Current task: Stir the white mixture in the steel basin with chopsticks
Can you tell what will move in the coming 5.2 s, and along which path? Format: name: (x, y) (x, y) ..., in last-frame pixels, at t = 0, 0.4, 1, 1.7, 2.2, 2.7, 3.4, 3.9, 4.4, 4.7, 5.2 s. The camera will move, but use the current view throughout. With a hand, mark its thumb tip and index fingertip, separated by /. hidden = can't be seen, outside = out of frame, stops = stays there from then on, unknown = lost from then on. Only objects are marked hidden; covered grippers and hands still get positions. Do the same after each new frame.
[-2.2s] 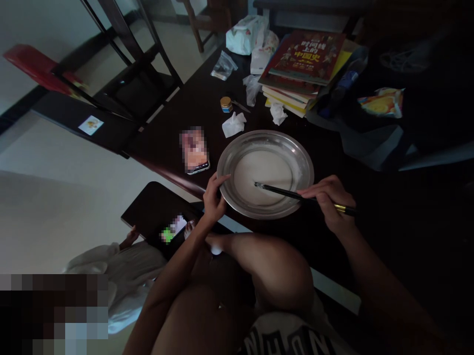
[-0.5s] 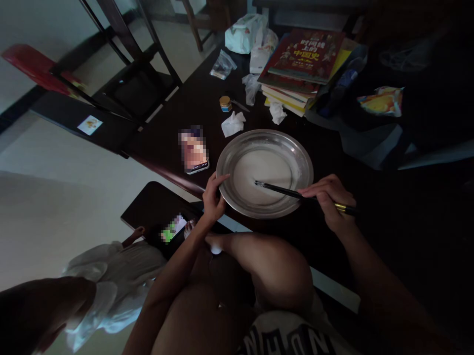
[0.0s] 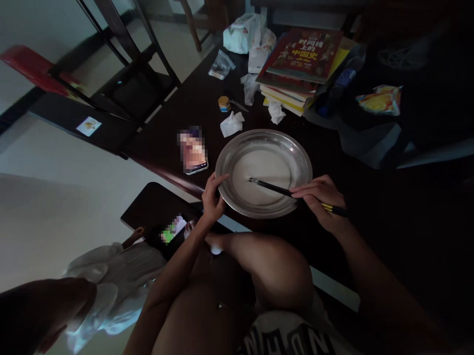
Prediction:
right hand: (304, 196)/(292, 199) (309, 193)/(295, 196) (305, 195)/(292, 198) (309, 193)/(295, 196) (313, 192)/(298, 195) (304, 196)/(292, 197) (304, 195)/(292, 197) (312, 192)/(297, 195) (305, 193)/(293, 198) (307, 194)/(293, 197) (311, 192)/(296, 196)

